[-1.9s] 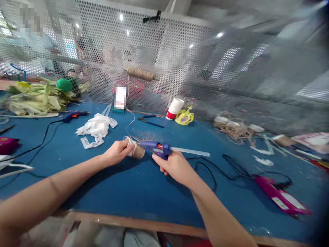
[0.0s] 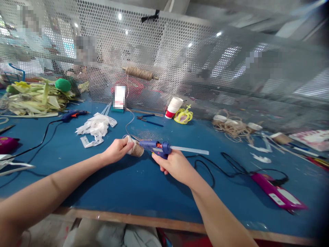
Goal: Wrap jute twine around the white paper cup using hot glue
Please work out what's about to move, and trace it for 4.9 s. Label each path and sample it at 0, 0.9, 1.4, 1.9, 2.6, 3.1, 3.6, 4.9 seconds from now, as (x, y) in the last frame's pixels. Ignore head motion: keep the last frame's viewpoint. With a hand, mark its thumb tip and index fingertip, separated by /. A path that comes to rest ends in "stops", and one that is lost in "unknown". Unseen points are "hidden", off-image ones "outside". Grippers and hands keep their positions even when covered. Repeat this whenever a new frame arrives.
twine-wrapped white paper cup: (135, 149) (136, 148) (136, 148) (136, 148) (142, 160) (140, 159) (141, 161) (143, 163)
blue hot glue gun: (157, 147) (156, 146) (159, 139) (162, 130) (163, 135) stops
jute twine strand: (127, 126) (127, 126) (127, 126) (127, 126) (125, 134) (139, 127) (141, 129) (139, 130)
left hand: (134, 143)/(128, 151) (134, 143)/(128, 152) (134, 143)/(129, 152) (134, 143)/(129, 152) (141, 161)/(138, 166) (138, 147)/(137, 158) (139, 150)/(136, 160) (139, 156)/(133, 167)
right hand: (153, 155)/(155, 162) (153, 155)/(155, 160) (154, 147)/(156, 151) (161, 131)/(164, 138) (136, 141)/(137, 143) (148, 133)/(148, 129) (149, 134)/(149, 132) (136, 148)/(136, 147)

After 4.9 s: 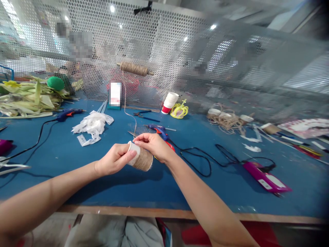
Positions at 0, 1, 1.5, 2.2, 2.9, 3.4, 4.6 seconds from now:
twine-wrapped white paper cup: (140, 158) (132, 146) (131, 146) (132, 147) (131, 146) stops
blue hot glue gun: (160, 130) (160, 130) (160, 129) (160, 127) (154, 141) (152, 144) (150, 148)
jute twine strand: (136, 126) (128, 122) stops
left hand: (136, 151)/(131, 162) (135, 142)/(137, 144) (133, 138)/(135, 143) (132, 140)/(132, 147) unknown
right hand: (133, 143)/(133, 143) (136, 149)/(134, 139) (150, 130)/(149, 129) (155, 135)/(156, 136) (150, 149)/(152, 154) (150, 151)/(155, 160) (151, 153)/(151, 155)

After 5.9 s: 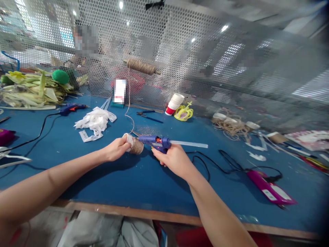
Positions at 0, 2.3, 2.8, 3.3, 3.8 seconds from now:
blue hot glue gun: (157, 142) (155, 149) (157, 145) (159, 142) (163, 128)
right hand: (154, 149)/(158, 157) (154, 157)/(156, 163) (155, 154)/(158, 160) (154, 150)/(157, 155) (158, 133)/(160, 136)

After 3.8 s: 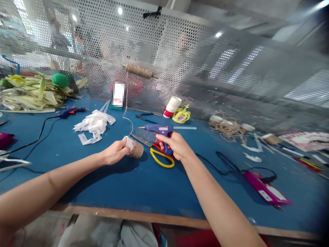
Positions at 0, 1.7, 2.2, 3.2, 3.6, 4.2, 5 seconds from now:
twine-wrapped white paper cup: (134, 148) hidden (140, 158) (142, 156) (141, 154) (136, 143) (138, 144)
jute twine strand: (131, 123) (150, 120) (147, 122) (144, 124) (137, 123) (128, 118) (128, 118)
right hand: (156, 135)/(158, 138) (149, 128)/(150, 130) (144, 129)/(145, 131) (143, 130)/(143, 133) (137, 136)/(137, 140) (144, 142)/(141, 137) (144, 137)/(140, 134)

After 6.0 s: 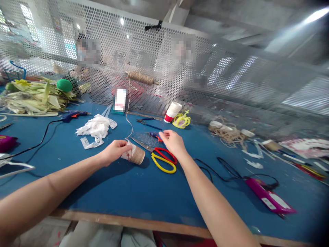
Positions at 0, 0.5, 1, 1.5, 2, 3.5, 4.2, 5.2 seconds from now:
twine-wrapped white paper cup: (134, 154) (136, 149) (135, 147) (134, 147) (132, 146) (135, 148) stops
blue hot glue gun: (156, 137) (164, 127) (157, 146) (155, 148) (153, 151) (156, 148) (153, 153) (155, 148)
right hand: (158, 134)/(160, 137) (164, 138)/(165, 132) (152, 154)/(152, 158) (152, 156)/(153, 161) (152, 158)/(153, 165) (154, 154)/(154, 160) (153, 159)/(153, 165) (154, 155)/(155, 161)

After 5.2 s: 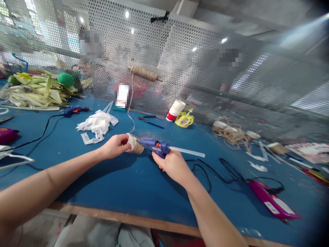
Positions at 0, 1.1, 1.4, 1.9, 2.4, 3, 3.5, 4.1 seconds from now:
twine-wrapped white paper cup: (135, 145) (135, 145) (136, 145) (138, 144) (145, 157) (144, 159) (146, 160) (148, 160)
blue hot glue gun: (156, 146) (156, 144) (158, 140) (163, 134) stops
jute twine strand: (132, 121) (132, 121) (132, 121) (132, 121) (141, 123) (154, 124) (153, 126) (146, 129)
left hand: (132, 146)/(133, 146) (131, 147)/(133, 147) (131, 147)/(133, 147) (132, 145)/(134, 147) (135, 162)/(134, 164) (140, 158)/(140, 156) (141, 159)/(140, 158) (140, 160)/(139, 159)
right hand: (155, 152)/(155, 159) (154, 151)/(156, 159) (152, 148)/(156, 154) (163, 133)/(166, 139) (138, 134)/(132, 140) (152, 130)/(148, 133) (151, 131)/(147, 135) (144, 137)/(140, 142)

